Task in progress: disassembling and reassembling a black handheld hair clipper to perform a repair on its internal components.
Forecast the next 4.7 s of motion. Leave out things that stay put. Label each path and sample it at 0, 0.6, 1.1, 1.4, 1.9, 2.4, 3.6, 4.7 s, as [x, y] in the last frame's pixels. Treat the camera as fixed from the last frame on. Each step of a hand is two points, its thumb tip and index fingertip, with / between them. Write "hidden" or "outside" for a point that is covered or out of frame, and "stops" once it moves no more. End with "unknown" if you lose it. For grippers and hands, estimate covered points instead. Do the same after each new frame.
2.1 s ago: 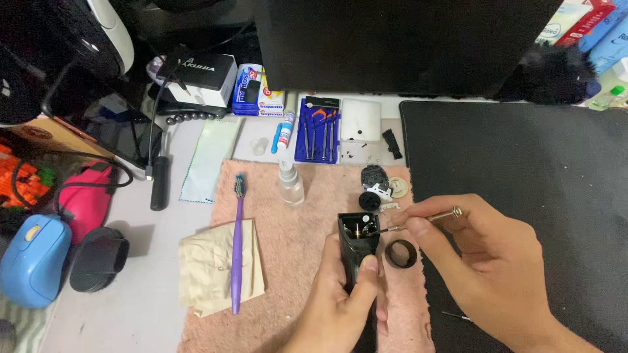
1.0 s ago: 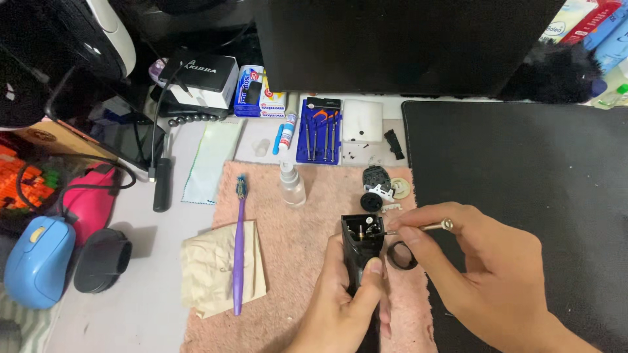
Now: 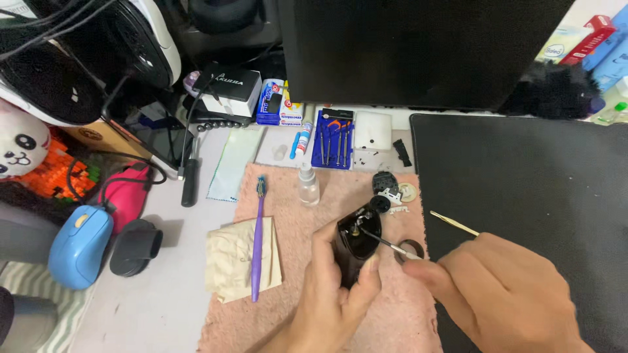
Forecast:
black hair clipper body: [351, 255] [334, 247] [334, 248] [340, 253] [344, 255] [348, 261] [357, 265] [355, 272]
silver precision screwdriver: [404, 254] [392, 241] [388, 243] [393, 252] [398, 254] [400, 263] [411, 155] [412, 212]
left hand: [372, 261]/[348, 221] [354, 255]/[325, 215] [356, 257]/[324, 215] [363, 266]/[332, 218] [365, 269]/[333, 219] [369, 276]/[338, 222] [367, 228]/[368, 229] [368, 232]/[368, 232]
right hand: [414, 265]/[467, 300] [390, 256]/[408, 242] [385, 262]/[395, 232] [398, 264]/[429, 281] [396, 274]/[419, 267] [409, 273]/[416, 282] [408, 156]/[403, 158] [399, 215]/[395, 217]

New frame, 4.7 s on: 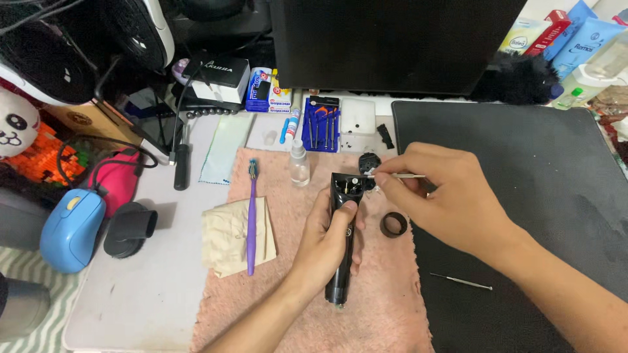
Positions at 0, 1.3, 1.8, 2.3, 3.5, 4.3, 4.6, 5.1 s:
black hair clipper body: [343, 238] [352, 249] [364, 255] [365, 257] [358, 256] stops
silver precision screwdriver: [392, 176] [435, 161] [448, 199] [442, 203] [430, 213] [434, 218] [432, 224] [431, 225]
left hand: [354, 201]/[354, 202] [370, 225]/[377, 221] [385, 256]/[400, 232] [389, 261]/[398, 233] [385, 247]/[386, 248] stops
right hand: [381, 178]/[378, 181] [415, 163]/[406, 167] [449, 188]/[431, 208] [439, 193]/[426, 211] [434, 205]/[417, 215] [434, 210]/[419, 223] [422, 226]/[415, 225] [419, 221]/[416, 225]

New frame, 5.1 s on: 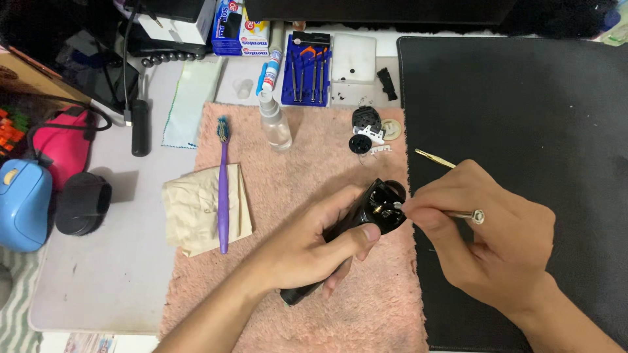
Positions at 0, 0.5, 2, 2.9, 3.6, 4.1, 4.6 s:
black hair clipper body: [343, 239] [347, 238] [346, 240] [347, 249] [351, 270] stops
left hand: [379, 230]/[373, 231] [383, 233]/[387, 214] [380, 224]/[375, 224] [379, 228]/[386, 228] [389, 262]/[379, 262] stops
right hand: [419, 204]/[415, 209] [421, 202]/[417, 205] [417, 208]/[409, 206] [431, 206]/[422, 202] [431, 199]/[418, 219] [429, 200]/[414, 225] [427, 201]/[414, 224]

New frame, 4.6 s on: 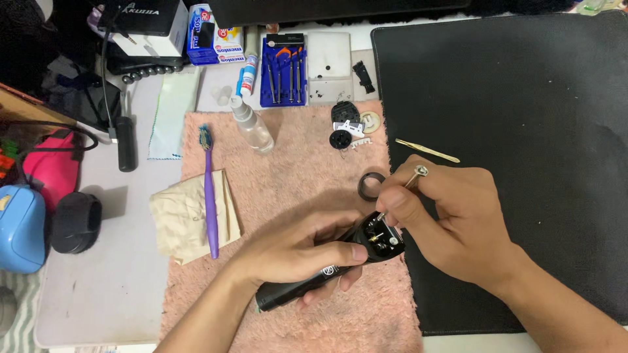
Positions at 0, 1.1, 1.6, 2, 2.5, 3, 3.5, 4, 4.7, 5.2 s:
black hair clipper body: [332, 265] [326, 260] [325, 260] [324, 260] [326, 262] [326, 261] [327, 262] [333, 266] [280, 226] [252, 225]
silver precision screwdriver: [400, 193] [407, 196] [408, 196] [405, 196] [403, 196] [407, 196] [400, 203] [384, 203] [408, 184] [408, 186]
left hand: [370, 253]/[358, 257] [357, 242]/[372, 248] [356, 241]/[366, 249] [356, 241]/[382, 249] [359, 244]/[380, 248] [358, 242]/[376, 248] [362, 242]/[376, 240] [380, 236]/[379, 243] [256, 231]/[337, 196] [251, 224]/[313, 193]
right hand: [391, 190]/[385, 213] [404, 189]/[391, 206] [406, 189]/[389, 205] [402, 189]/[386, 206] [396, 194]/[385, 208] [399, 191]/[388, 207] [387, 198]/[381, 208] [368, 203]/[373, 206] [388, 183]/[387, 184] [392, 185]/[392, 187]

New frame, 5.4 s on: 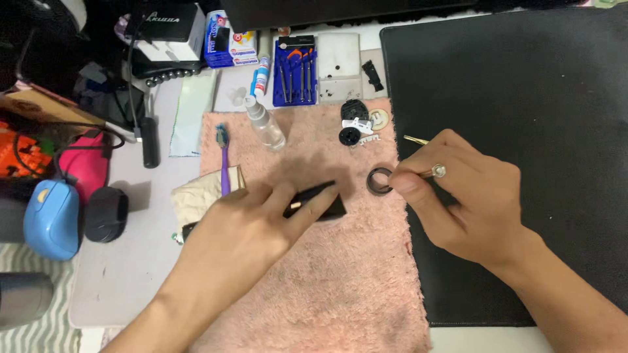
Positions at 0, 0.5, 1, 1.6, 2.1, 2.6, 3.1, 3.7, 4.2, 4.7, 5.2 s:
black hair clipper body: [267, 216] [274, 250] [281, 280] [298, 291] [299, 293] [286, 313] [249, 266] [284, 291] [285, 297] stops
silver precision screwdriver: [414, 176] [419, 202] [400, 236] [399, 260] [391, 291] [417, 258] [334, 209] [314, 211] stops
left hand: [260, 217]/[327, 184] [298, 269]/[312, 221] [278, 290]/[321, 274] [293, 299]/[326, 296] [282, 302]/[343, 258] [254, 342]/[301, 288] [239, 233]/[248, 216] [252, 249]/[276, 245] [258, 250]/[255, 210] [258, 233]/[274, 219] [287, 214]/[281, 213]
right hand: [401, 179]/[397, 179] [412, 199]/[398, 215] [417, 240]/[391, 232] [396, 262]/[379, 253] [386, 303]/[363, 290] [452, 269]/[414, 254] [337, 218]/[319, 209] [323, 215]/[308, 211] stops

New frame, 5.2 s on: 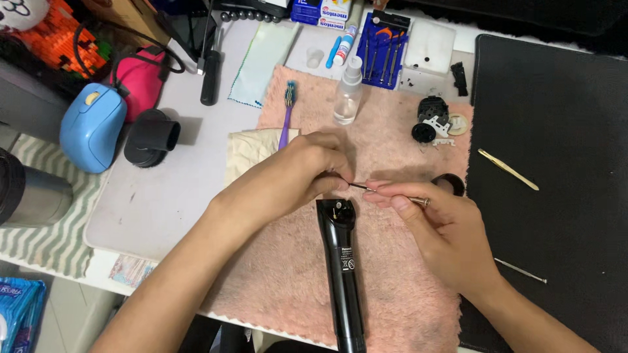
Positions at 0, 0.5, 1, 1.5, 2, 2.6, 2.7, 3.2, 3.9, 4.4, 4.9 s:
black hair clipper body: [343, 274] [343, 274] [343, 274] [343, 274] [343, 274] [366, 240] [366, 229] [354, 212] stops
silver precision screwdriver: [389, 194] [402, 174] [393, 174] [403, 182] [413, 175] [490, 167] [518, 171] [458, 210] [439, 201] [432, 198] [423, 192]
tiny black screw: [349, 183] [353, 167] [341, 173] [348, 174] [361, 172] [413, 175] [431, 178] hidden hidden hidden hidden
left hand: [355, 190]/[348, 188] [348, 172]/[349, 170] [338, 176]/[339, 172] [344, 179]/[343, 173] [357, 188]/[348, 155] [393, 256]/[383, 195] [384, 248]/[407, 200] [377, 249]/[405, 203] [379, 245]/[405, 199] [378, 245]/[404, 201] [377, 239]/[396, 215]
right hand: [395, 202]/[377, 196] [402, 179]/[387, 168] [384, 178]/[377, 161] [394, 187]/[384, 172] [404, 179]/[399, 166] [483, 161]/[476, 155] [510, 163]/[502, 157] [452, 214]/[435, 207] [429, 206]/[419, 198] [421, 208]/[415, 195] [399, 212]/[439, 203]

